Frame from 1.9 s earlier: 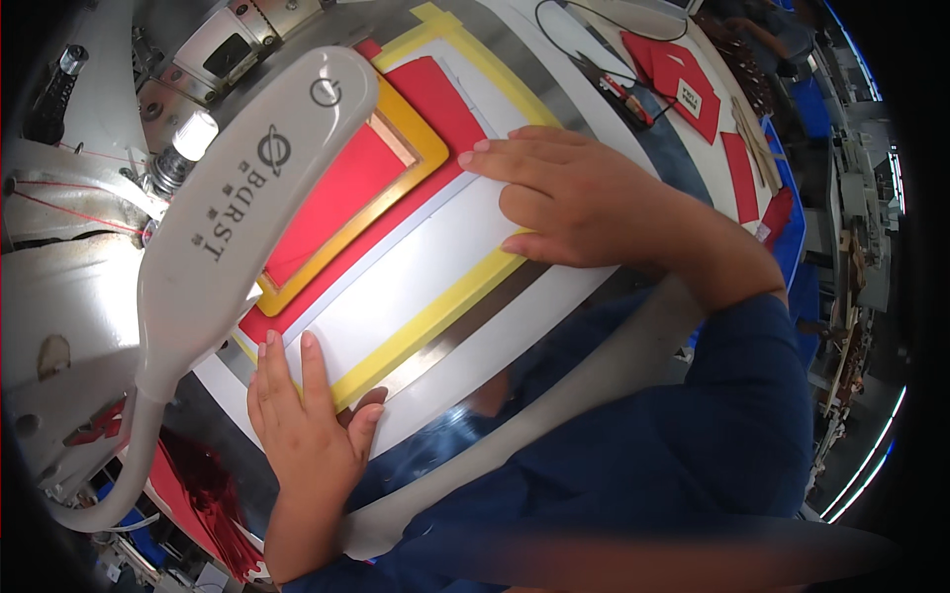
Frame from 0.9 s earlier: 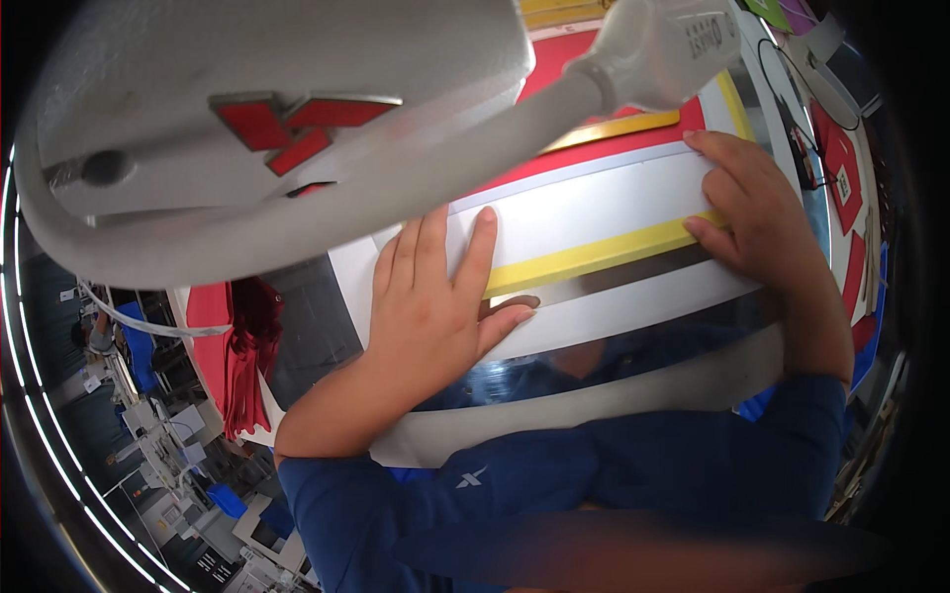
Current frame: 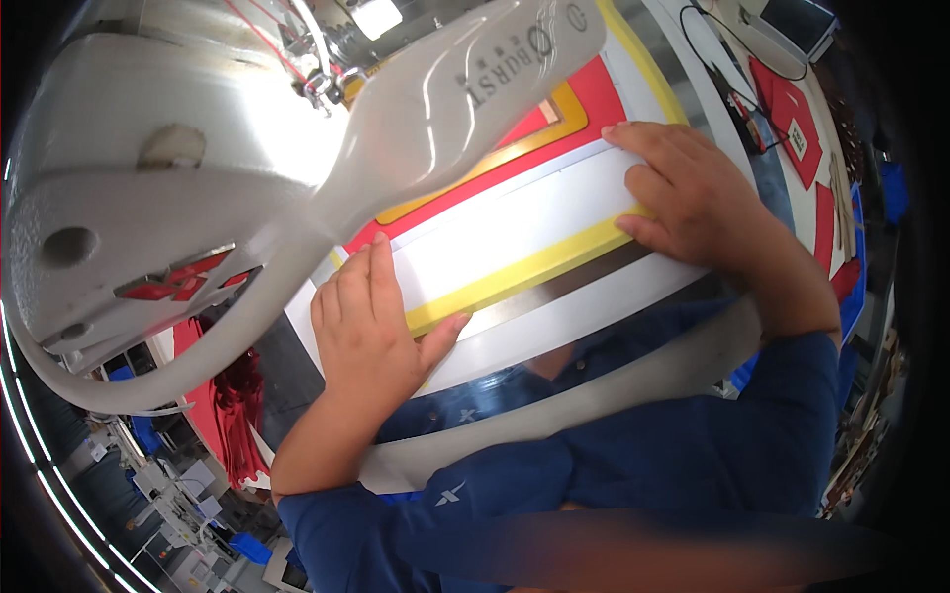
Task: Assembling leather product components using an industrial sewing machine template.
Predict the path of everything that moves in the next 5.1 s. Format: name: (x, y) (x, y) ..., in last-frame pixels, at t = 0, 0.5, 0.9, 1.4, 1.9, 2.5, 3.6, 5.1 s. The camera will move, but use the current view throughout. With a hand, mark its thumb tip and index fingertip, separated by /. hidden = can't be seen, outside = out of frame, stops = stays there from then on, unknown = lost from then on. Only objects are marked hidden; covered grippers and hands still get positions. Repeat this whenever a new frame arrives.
large red leather panel: (497, 166) (499, 87) (421, 209) stops
small red leather patch with white label: (796, 133) (796, 133) (796, 133) (796, 133) (796, 133) (792, 134) (447, 146) hidden
left hand: (451, 316)/(380, 238) (448, 304)/(376, 236) (442, 299)/(374, 235) (425, 293)/(360, 233) (406, 287)/(353, 236) (415, 293)/(353, 236) (363, 273)/(324, 223) (350, 156)/(355, 131)
right hand: (630, 216)/(641, 183) (448, 246)/(407, 184) (452, 373)/(414, 331) (783, 139)/(784, 131) (809, 216)/(818, 220) (778, 124)/(789, 114) (452, 102)/(448, 97) (433, 165)/(396, 168)

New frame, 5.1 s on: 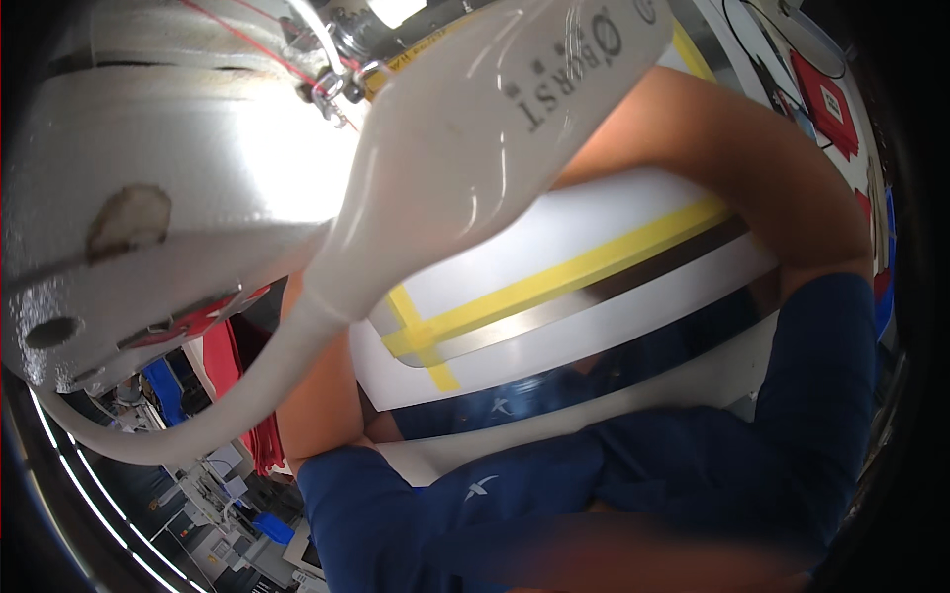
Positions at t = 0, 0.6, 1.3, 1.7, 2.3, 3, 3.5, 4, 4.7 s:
left hand: (384, 149)/(388, 122) (397, 156)/(399, 136) (369, 190)/(383, 154) (357, 190)/(378, 162) (378, 234)/(370, 184) (594, 278)/(555, 173) (592, 271)/(562, 171) (590, 272)/(563, 173) (587, 274)/(558, 163)
right hand: (471, 160)/(432, 162) (482, 169)/(448, 170) (441, 103)/(423, 108) (443, 108)/(417, 115) (452, 111)/(421, 112) (476, 88)/(470, 86) (458, 112)/(444, 84) (459, 120)/(451, 88) (447, 115)/(434, 86)

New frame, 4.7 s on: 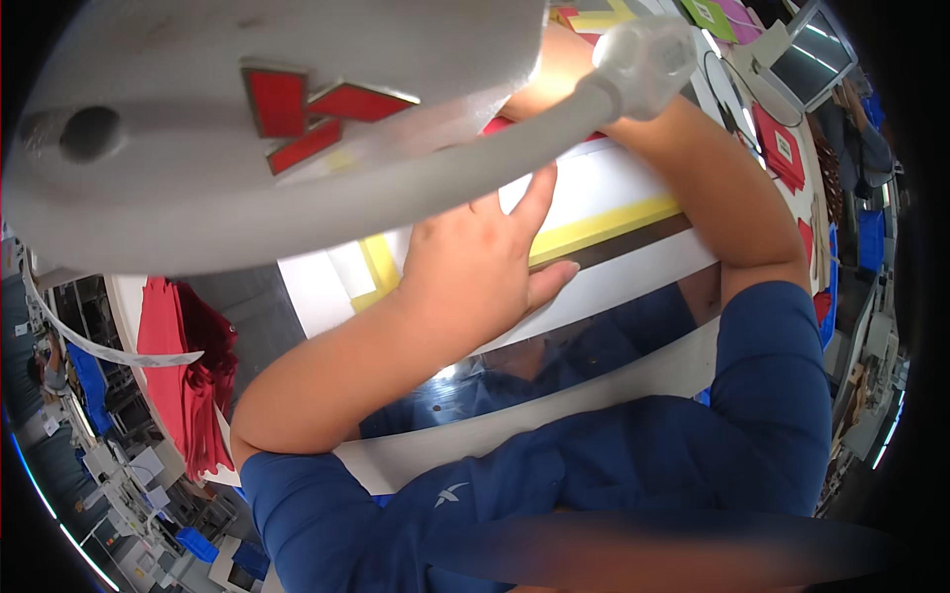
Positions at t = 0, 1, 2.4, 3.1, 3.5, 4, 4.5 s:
small red leather patch with white label: hidden (484, 189) (519, 173) (548, 180) (543, 186) (551, 170) (528, 202)
left hand: (561, 269)/(548, 164) (563, 362)/(577, 255) (525, 284)/(512, 183) (533, 174)/(555, 125) (533, 164)/(555, 122) (539, 204)/(546, 137) (500, 277)/(492, 184)
right hand: (457, 106)/(445, 81) (493, 171)/(455, 151) (593, 183)/(580, 141) (591, 214)/(575, 156) (590, 215)/(572, 161) (591, 205)/(587, 179) (576, 192)/(572, 139)

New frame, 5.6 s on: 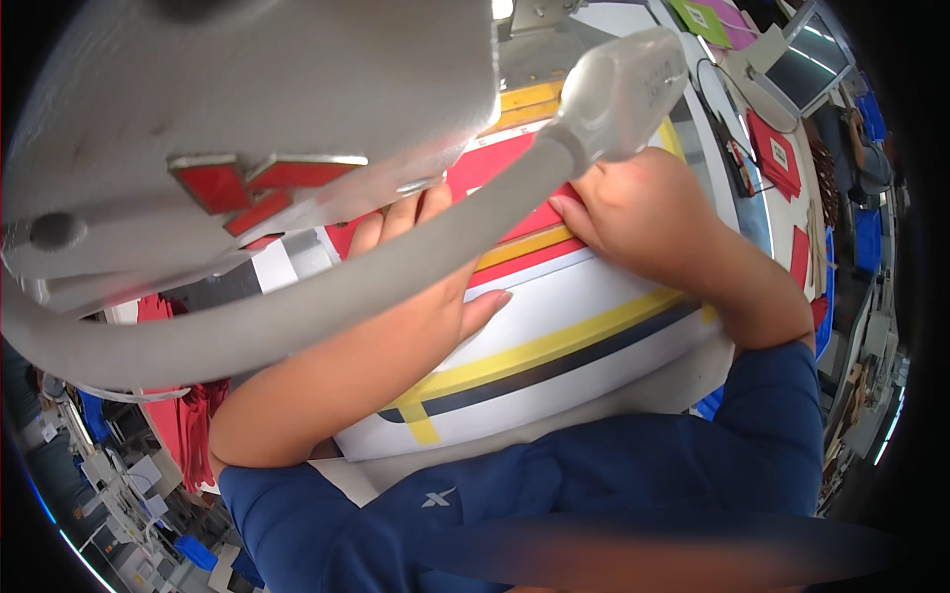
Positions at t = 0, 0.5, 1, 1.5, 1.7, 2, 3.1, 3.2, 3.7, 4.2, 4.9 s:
small red leather patch with white label: (520, 222) (516, 224) (483, 186) (469, 199) (497, 244) (497, 225) (481, 220) (481, 221) (493, 216) (492, 222) (473, 226)
left hand: (490, 299)/(481, 201) (487, 309)/(490, 211) (458, 318)/(459, 223) (465, 308)/(450, 206) (488, 279)/(471, 182) (490, 266)/(475, 181) (451, 240)/(455, 174) (450, 239)/(456, 173) (451, 241)/(461, 177) (448, 250)/(462, 196) (429, 253)/(445, 192)
right hand: (566, 204)/(562, 152) (567, 212)/(555, 164) (543, 212)/(526, 173) (528, 223)/(506, 180) (550, 268)/(525, 220) (539, 280)/(515, 222) (549, 279)/(528, 267) (548, 284)/(528, 271) (546, 288)/(543, 271) (542, 283)/(534, 272) (533, 285)/(525, 271)

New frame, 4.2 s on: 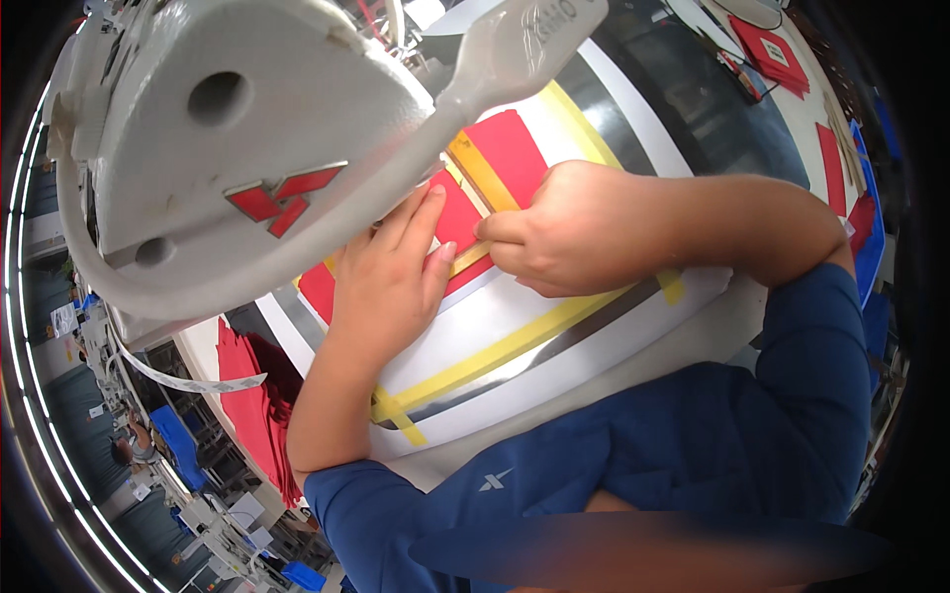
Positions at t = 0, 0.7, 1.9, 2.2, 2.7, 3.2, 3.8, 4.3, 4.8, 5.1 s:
large red leather panel: (508, 154) (508, 154) (508, 154) (508, 154) (508, 154) (449, 135) (293, 334) (233, 357) (255, 336) (251, 342)
small red leather patch with white label: (453, 215) (432, 225) (399, 174) (402, 187) (379, 190) (408, 131) (303, 278) (246, 341) (270, 329) (269, 322)
left hand: (440, 249)/(436, 194) (421, 257)/(417, 196) (359, 204)/(360, 165) (372, 210)/(373, 174) (274, 242)/(258, 224) (306, 211)/(292, 184) (265, 327)/(245, 307) (298, 337)/(259, 320) (331, 329)/(299, 312) (326, 290)/(308, 286)
right hand: (538, 259)/(528, 250) (527, 263)/(516, 251) (498, 237)/(487, 210) (505, 250)/(493, 218) (501, 245)/(484, 218) (517, 245)/(505, 226) (557, 238)/(558, 209) unknown

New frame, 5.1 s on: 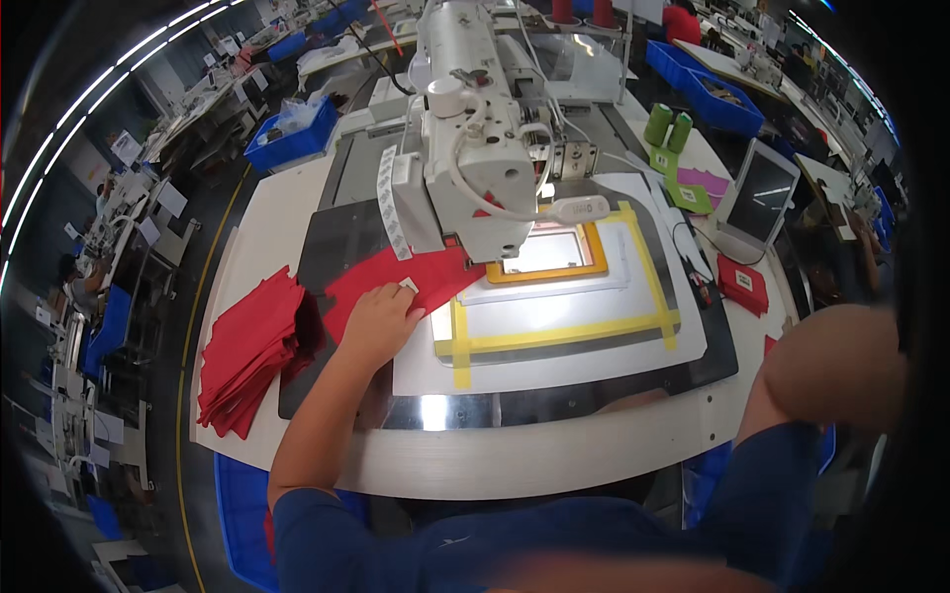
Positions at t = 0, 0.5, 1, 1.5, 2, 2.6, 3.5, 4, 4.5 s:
large red leather panel: (398, 285) (392, 298) (214, 436) (281, 554) (297, 523) hidden hidden hidden hidden
thin white strip: hidden hidden hidden hidden hidden hidden (696, 254) (556, 312) (550, 306)
left hand: (416, 313)/(405, 303) (379, 291)/(384, 275) (192, 425)/(187, 413) (252, 542)/(253, 545) (294, 523)/(278, 526) (438, 362)/(441, 335) (545, 381)/(561, 352) (541, 384)/(553, 343) (514, 362)/(498, 331)

